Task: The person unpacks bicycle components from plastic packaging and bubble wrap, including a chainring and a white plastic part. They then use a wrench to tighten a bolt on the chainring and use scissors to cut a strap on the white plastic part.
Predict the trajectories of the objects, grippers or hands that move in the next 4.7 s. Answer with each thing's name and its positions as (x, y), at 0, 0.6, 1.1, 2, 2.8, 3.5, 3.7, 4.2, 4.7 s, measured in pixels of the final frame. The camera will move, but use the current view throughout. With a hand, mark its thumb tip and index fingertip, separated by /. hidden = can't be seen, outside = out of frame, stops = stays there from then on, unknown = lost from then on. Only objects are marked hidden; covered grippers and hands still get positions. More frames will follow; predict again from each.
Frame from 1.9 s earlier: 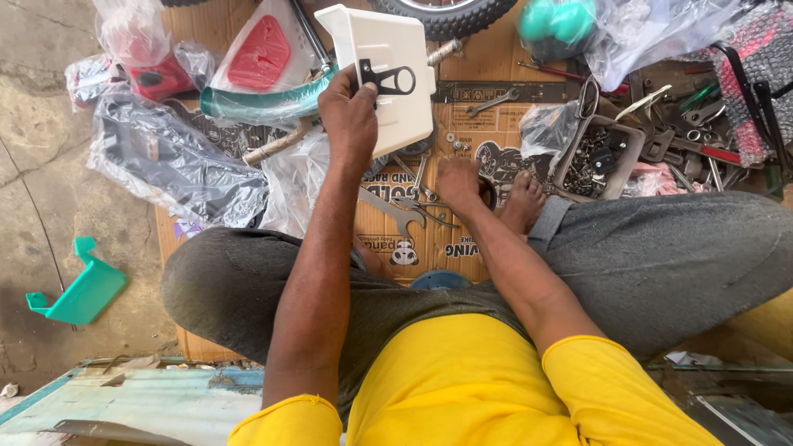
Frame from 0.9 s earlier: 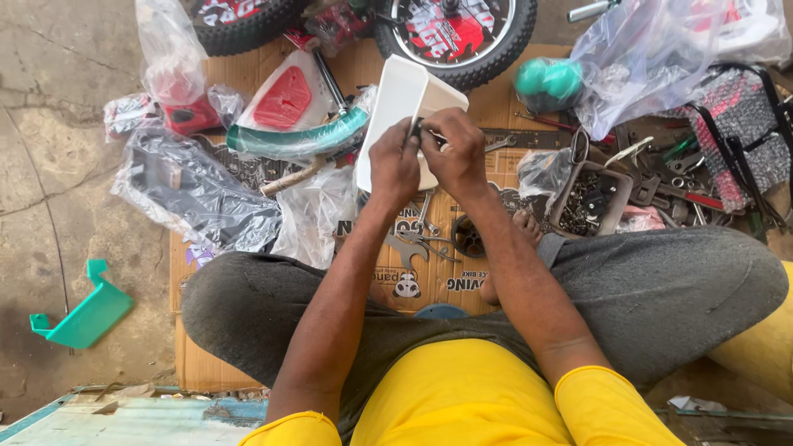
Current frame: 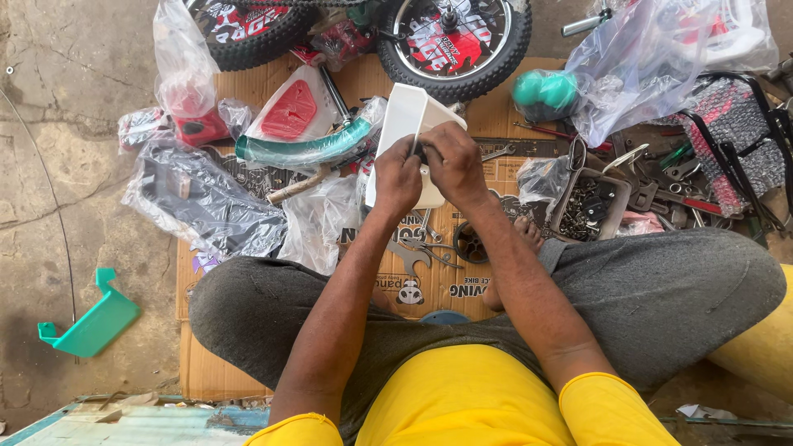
white plastic basket with black bracket: (413, 134) (414, 135) (414, 131) (416, 139) (403, 141) (402, 146) (403, 154) stops
left hand: (412, 155)/(423, 138) (417, 155)/(425, 140) (414, 154)/(425, 137) (420, 160)/(425, 142) (411, 161)/(416, 147) (404, 174)/(417, 152) (396, 166)/(403, 149) (380, 162)/(372, 151) (400, 178)/(388, 159)
right hand: (426, 145)/(424, 137) (431, 144)/(435, 143) (434, 151)/(434, 142) (429, 150)/(435, 144) (420, 155)/(430, 149) (421, 152)/(428, 158) (448, 137)/(449, 141) (469, 187)/(470, 176) (486, 156)/(490, 149)

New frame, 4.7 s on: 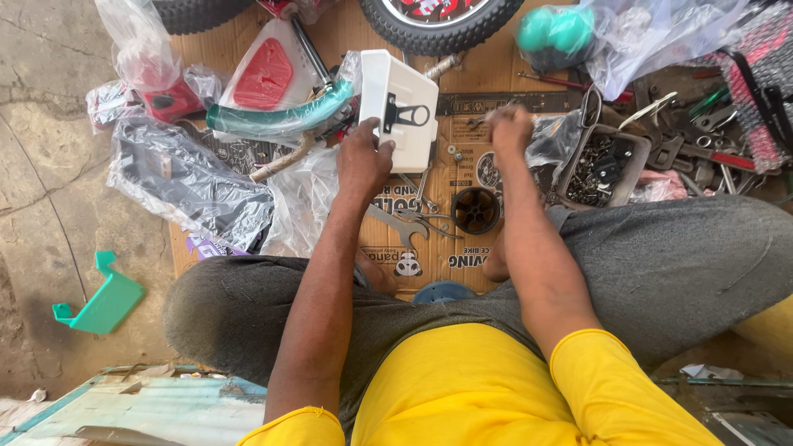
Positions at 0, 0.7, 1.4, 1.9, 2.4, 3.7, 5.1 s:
white plastic basket with black bracket: (396, 111) (465, 102) (504, 118) stops
left hand: (390, 143)/(376, 122) (390, 116)/(394, 122) (392, 119)/(391, 128) (388, 112)/(394, 133) (387, 115)/(394, 134) (393, 111)/(395, 116) (398, 124)/(387, 118)
right hand: (487, 111)/(491, 102) (401, 113)/(395, 105) (402, 122)/(400, 116) (406, 116)/(401, 110) (404, 119)/(401, 118) (404, 113)/(402, 100) (562, 88)/(565, 86)

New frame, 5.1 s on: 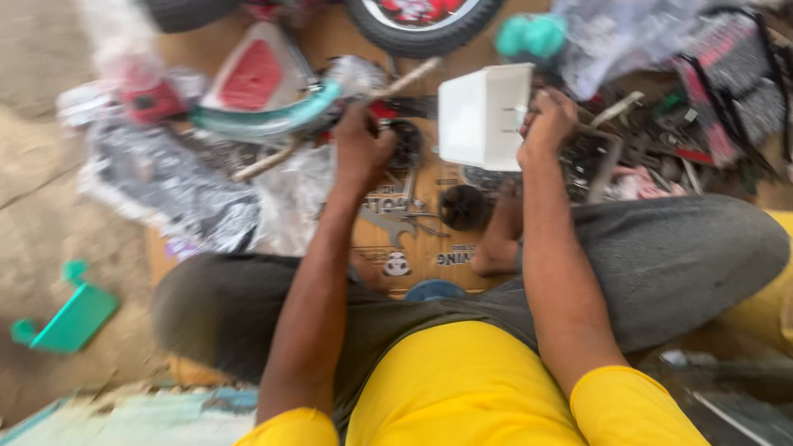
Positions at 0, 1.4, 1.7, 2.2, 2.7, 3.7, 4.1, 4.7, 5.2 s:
white plastic basket with black bracket: (484, 118) (340, 111) (351, 96) (357, 91) (365, 106) (400, 101) (400, 111) (384, 92) (386, 105)
left hand: (384, 125)/(373, 120) (390, 92)/(388, 86) (379, 97)/(382, 93) (345, 112)/(361, 114) (354, 122)/(363, 129) (384, 118)/(376, 135) (378, 125)/(379, 142) (378, 134)/(380, 119) (378, 150)/(379, 129)
right hand: (537, 92)/(540, 90) (406, 147)/(426, 111) (413, 143)/(425, 100) (403, 156)/(397, 122) (393, 172)/(391, 143) (403, 125)/(411, 107) (394, 133)/(393, 118) (404, 112)/(405, 99) (397, 124)/(397, 111)

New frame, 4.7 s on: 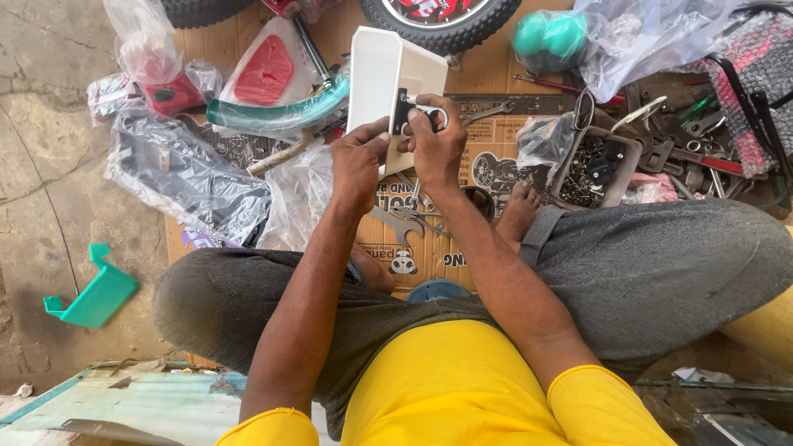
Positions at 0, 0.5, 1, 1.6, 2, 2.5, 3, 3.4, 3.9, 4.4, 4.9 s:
white plastic basket with black bracket: (394, 94) (397, 107) (392, 104) (408, 108) (407, 109) (408, 128) (412, 132) (413, 139) (414, 140) (418, 129) (415, 132)
left hand: (388, 135)/(391, 120) (388, 150)/(390, 129) (391, 154)/(392, 147) (387, 145)/(384, 135) (388, 149)/(390, 140) (387, 149)/(388, 142) (385, 143)/(384, 146) (389, 147)/(389, 146) (389, 152)/(388, 156) (397, 157)/(395, 163) (405, 166)/(400, 167)
right hand: (415, 114)/(417, 100) (409, 125)/(409, 112) (405, 125)/(399, 112) (409, 125)/(405, 112) (407, 125)/(403, 112) (410, 134)/(404, 126) (413, 138)/(408, 129) (418, 135)/(416, 132) (413, 129)/(418, 151) (416, 146)/(421, 157) (421, 150)/(424, 157)

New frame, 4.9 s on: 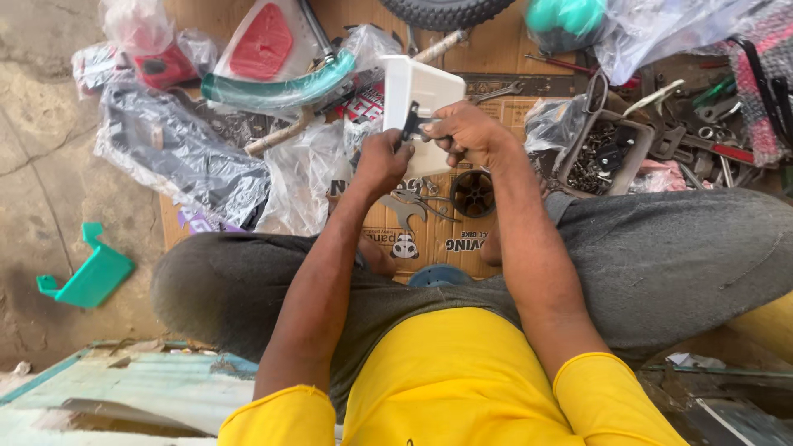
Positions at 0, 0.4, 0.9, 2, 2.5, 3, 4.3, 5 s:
white plastic basket with black bracket: (421, 111) (430, 124) (432, 124) (408, 69) (406, 81) (404, 87) (401, 66) (390, 69)
left hand: (410, 147)/(404, 148) (406, 151)/(402, 152) (411, 151)/(408, 149) (402, 123)/(397, 123) (410, 136)/(403, 125) (403, 137)/(394, 133) (387, 92)/(384, 116) (365, 51)/(391, 75)
right hand: (427, 130)/(430, 137) (431, 138)/(434, 144) (430, 134)/(433, 141) (414, 117)/(424, 115) (418, 114)/(419, 120) (410, 119)/(416, 117) (401, 99)/(408, 92) (459, 44)/(453, 37)

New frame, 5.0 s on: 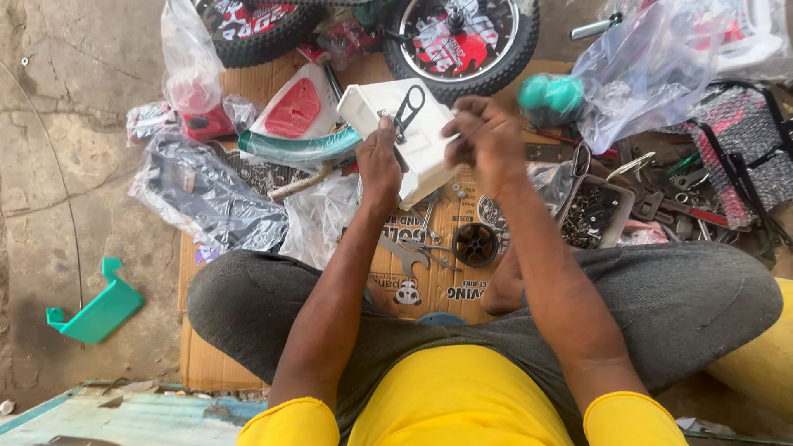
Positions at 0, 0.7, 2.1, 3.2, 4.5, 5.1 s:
white plastic basket with black bracket: (404, 136) (393, 138) (389, 130) (384, 128) (394, 145) (398, 110)
left hand: (384, 121)/(404, 141) (395, 134)/(415, 154) (390, 131)/(404, 157) (394, 135)/(409, 158) (374, 117)/(381, 127) (340, 91)/(356, 91)
right hand: (463, 119)/(459, 114) (419, 148)/(417, 145) (420, 161)/(424, 154) (410, 149)/(418, 145) (442, 224)/(427, 216) (421, 206)/(422, 204)

